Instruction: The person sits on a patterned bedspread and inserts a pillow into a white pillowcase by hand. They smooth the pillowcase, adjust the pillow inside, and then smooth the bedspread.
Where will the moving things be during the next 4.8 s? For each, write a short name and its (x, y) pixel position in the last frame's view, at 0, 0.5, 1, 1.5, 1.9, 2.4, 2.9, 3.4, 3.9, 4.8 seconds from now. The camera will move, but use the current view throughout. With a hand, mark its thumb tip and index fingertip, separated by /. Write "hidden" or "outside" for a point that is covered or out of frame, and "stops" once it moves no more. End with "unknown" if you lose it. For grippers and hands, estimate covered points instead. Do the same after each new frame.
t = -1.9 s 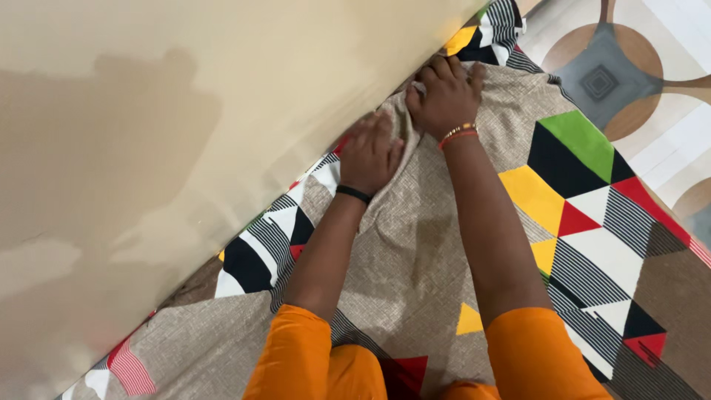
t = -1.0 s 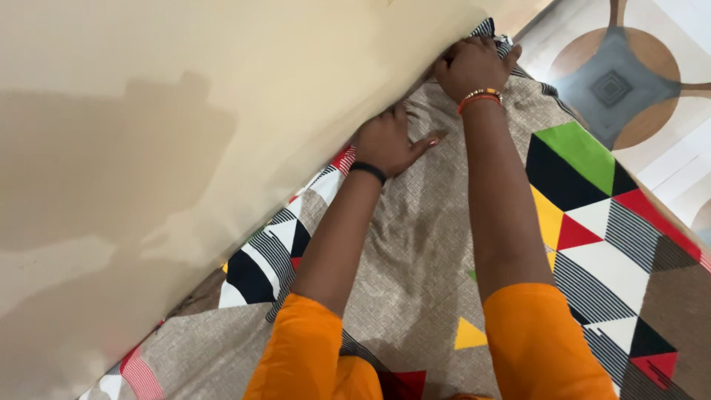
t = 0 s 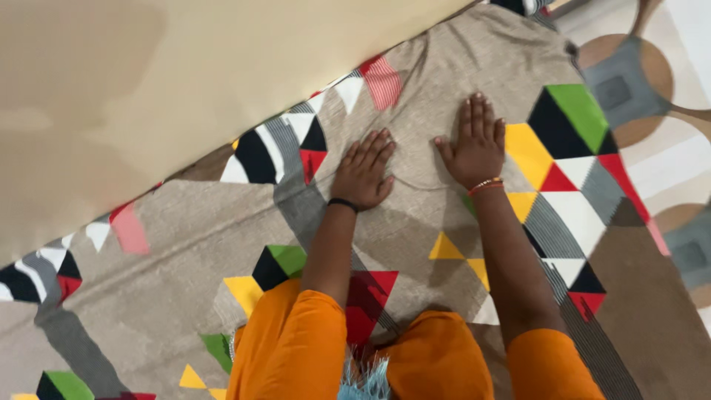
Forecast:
geometric patterned bedspread: (394, 228) (298, 191) (343, 223) (331, 242) (251, 281) (210, 322) (223, 331) (229, 323) (243, 302) (271, 283)
left hand: (389, 179)/(389, 144) (421, 125)/(417, 90) (329, 211)/(318, 187) (309, 235)/(303, 225) (292, 298)/(288, 297) (187, 343)/(184, 335) (185, 345)/(183, 340) (211, 349)/(201, 340) (239, 339)/(237, 334) (330, 330)/(338, 323)
right hand: (428, 148)/(456, 106) (449, 117)/(451, 114) (451, 189)/(457, 179) (447, 214)/(446, 211) (358, 294)/(359, 270) (318, 340)/(325, 335) (265, 347)/(271, 342) (268, 361)/(280, 344) (369, 295)/(375, 289) (431, 312)/(436, 304)

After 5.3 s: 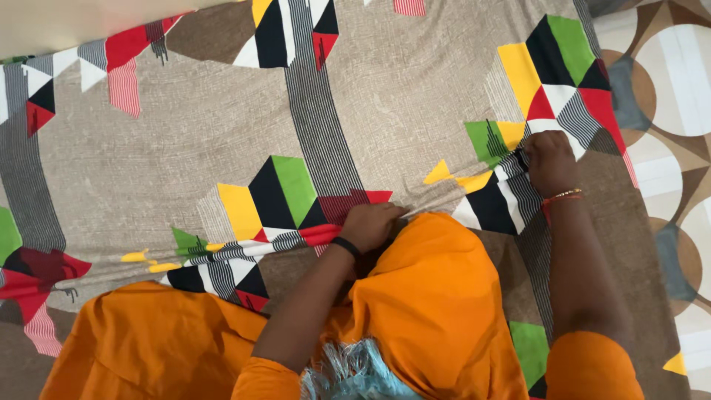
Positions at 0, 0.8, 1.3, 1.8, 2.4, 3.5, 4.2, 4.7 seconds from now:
geometric patterned bedspread: (311, 200) (303, 202) (278, 203) (260, 180) (239, 179) (310, 168) (361, 84) (359, 57)
left hand: (394, 219)/(407, 210) (386, 220)/(406, 208) (371, 219)/(386, 208) (334, 200)/(332, 169) (322, 172)/(311, 148) (330, 89)/(308, 47) outside outside
right hand: (533, 147)/(530, 150) (590, 117)/(601, 118) (594, 108)/(607, 109) (459, 93)/(479, 60) (442, 79)/(462, 45) (327, 100)/(325, 52) outside outside

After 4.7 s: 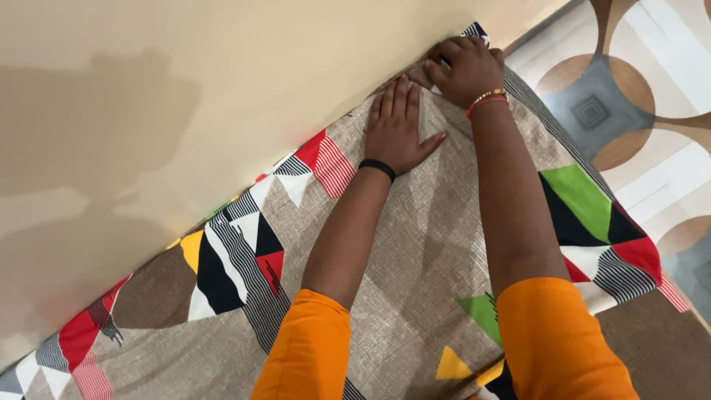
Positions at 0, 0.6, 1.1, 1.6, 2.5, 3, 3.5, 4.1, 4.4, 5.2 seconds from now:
geometric patterned bedspread: (394, 289) (394, 291) (348, 300) (348, 307) (231, 344) (241, 322) (184, 379) (189, 365) (236, 351) outside
left hand: (445, 134)/(412, 84) (448, 131)/(416, 87) (363, 196)/(336, 159) (364, 176)/(349, 142) (347, 321)/(332, 280) (326, 343)/(321, 306) outside/(160, 396) (110, 365)/(90, 346) (219, 337)/(195, 304) outside/(165, 397)
right hand: (428, 67)/(437, 60) (419, 71)/(441, 48) (391, 126)/(392, 112) (369, 140)/(369, 126) (314, 234)/(309, 200) (319, 285)/(307, 253) outside (266, 378)/(240, 354) (265, 342)/(249, 306) (252, 389)/(225, 344)

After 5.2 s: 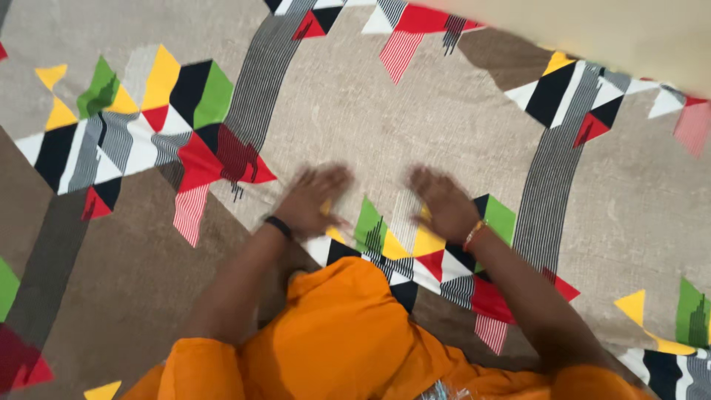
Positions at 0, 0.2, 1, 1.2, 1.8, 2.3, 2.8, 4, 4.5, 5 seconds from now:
geometric patterned bedspread: (383, 211) (341, 225) (276, 207) (274, 228) (319, 258) (329, 259) (341, 281) (349, 200) (339, 214) (341, 232)
left hand: (345, 224)/(351, 175) (283, 214)/(277, 191) (255, 213)/(245, 215) (249, 253)/(240, 247) (308, 180)/(300, 150) (330, 200)/(330, 174) (361, 184)/(362, 156) (367, 127)/(359, 95) (351, 110)/(337, 85) (367, 184)/(369, 150)
right hand: (410, 217)/(413, 172) (383, 183)/(399, 146) (331, 214)/(326, 178) (347, 183)/(345, 147) (372, 106)/(383, 92) (376, 176)/(378, 151) (393, 203)/(405, 176) (417, 119)/(424, 106) (396, 131)/(410, 105) (407, 164)/(423, 135)

